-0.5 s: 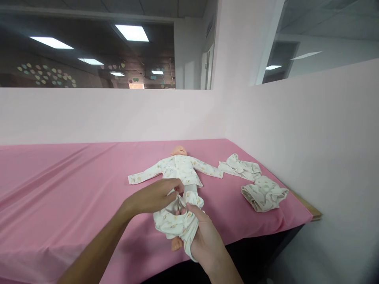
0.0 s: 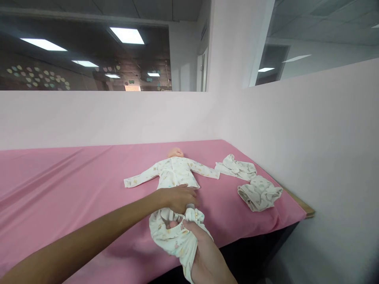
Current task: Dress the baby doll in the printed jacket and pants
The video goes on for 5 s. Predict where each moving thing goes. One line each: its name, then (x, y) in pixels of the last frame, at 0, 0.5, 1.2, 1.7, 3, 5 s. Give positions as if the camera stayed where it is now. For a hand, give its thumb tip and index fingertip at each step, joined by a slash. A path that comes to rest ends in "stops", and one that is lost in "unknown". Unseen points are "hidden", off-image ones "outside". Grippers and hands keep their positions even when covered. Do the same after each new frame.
white printed baby pants: (176, 235) (180, 240) (195, 226) (199, 223) (205, 218) (181, 222)
right hand: (183, 219)/(180, 214) (184, 228)/(181, 228) (208, 211)/(208, 208) (205, 208)/(199, 209) unknown

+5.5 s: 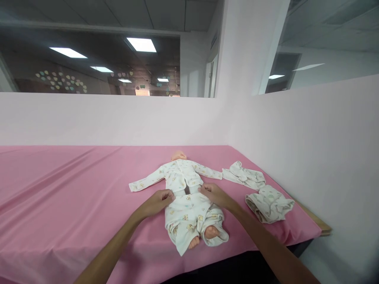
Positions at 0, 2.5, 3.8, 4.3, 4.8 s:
white printed baby pants: (192, 216) (183, 208) (188, 210) (181, 215) (184, 211)
white printed baby jacket: (182, 174) (178, 165) hidden (175, 165) (176, 163)
left hand: (176, 196)/(171, 203) (172, 162)/(173, 162) unknown
right hand: (199, 188)/(208, 194) (192, 172)/(189, 174) (195, 180)/(194, 184) (170, 188)/(170, 193) (166, 181)/(167, 181)

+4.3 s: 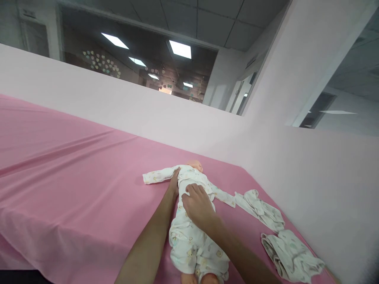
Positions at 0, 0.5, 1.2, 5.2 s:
white printed baby pants: (193, 235) (194, 231) (195, 226) (189, 220)
right hand: (186, 199)/(184, 205) (181, 189)/(181, 190) (199, 187)/(198, 190) (212, 197)/(208, 195)

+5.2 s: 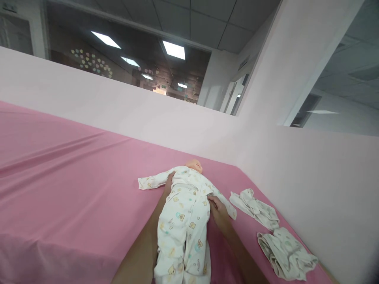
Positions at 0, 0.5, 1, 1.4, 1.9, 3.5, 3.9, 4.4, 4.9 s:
white printed baby pants: (185, 224) (183, 228) (189, 228) (188, 226) (186, 228) (190, 225) (190, 233) stops
white printed baby jacket: hidden hidden (190, 178) (189, 178) (186, 173) (191, 179) (191, 183) (192, 189) (195, 188)
right hand: (208, 199)/(204, 197) (207, 199)/(204, 200) (206, 192)/(208, 197) (204, 191)/(204, 197) (176, 190)/(178, 188) (209, 191)/(208, 190) (217, 195)/(213, 193) (219, 207)/(218, 212) (209, 201)/(203, 201)

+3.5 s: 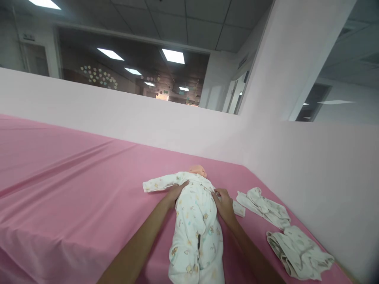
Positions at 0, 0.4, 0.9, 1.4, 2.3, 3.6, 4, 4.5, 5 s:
white printed baby jacket: (196, 181) (196, 184) (197, 190) (200, 189) (193, 196) (197, 192) stops
left hand: (185, 179)/(187, 185) (176, 186)/(174, 188) (172, 208)/(176, 205) (185, 199)/(189, 200) (187, 179)/(191, 181) (197, 176)/(199, 178) (197, 176)/(199, 178) (196, 176)/(199, 178) (196, 173)/(194, 174)
right hand: (215, 191)/(214, 191) (222, 194)/(219, 193) (226, 207)/(225, 212) (214, 201)/(209, 201) (194, 176)/(196, 174) (202, 175)/(203, 178) (202, 175)/(204, 178) (203, 173)/(204, 177) (204, 183)/(201, 182)

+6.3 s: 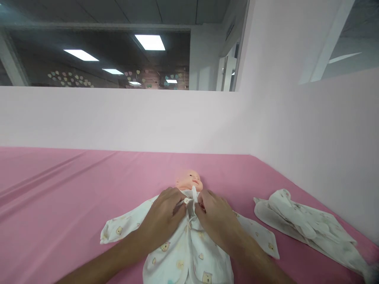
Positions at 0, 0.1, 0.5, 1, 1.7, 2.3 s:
white printed baby jacket: (188, 235) (188, 236) (188, 237) (190, 238) (190, 239) (187, 219)
left hand: (183, 202)/(186, 207) (181, 200)/(183, 201) (184, 223)/(185, 228) (183, 225)/(179, 231) (181, 225)/(177, 228) (156, 194)/(150, 201)
right hand: (203, 202)/(205, 209) (199, 203)/(202, 210) (201, 227)/(198, 238) (208, 226)/(212, 227) (204, 222)/(216, 228) (224, 200)/(230, 204)

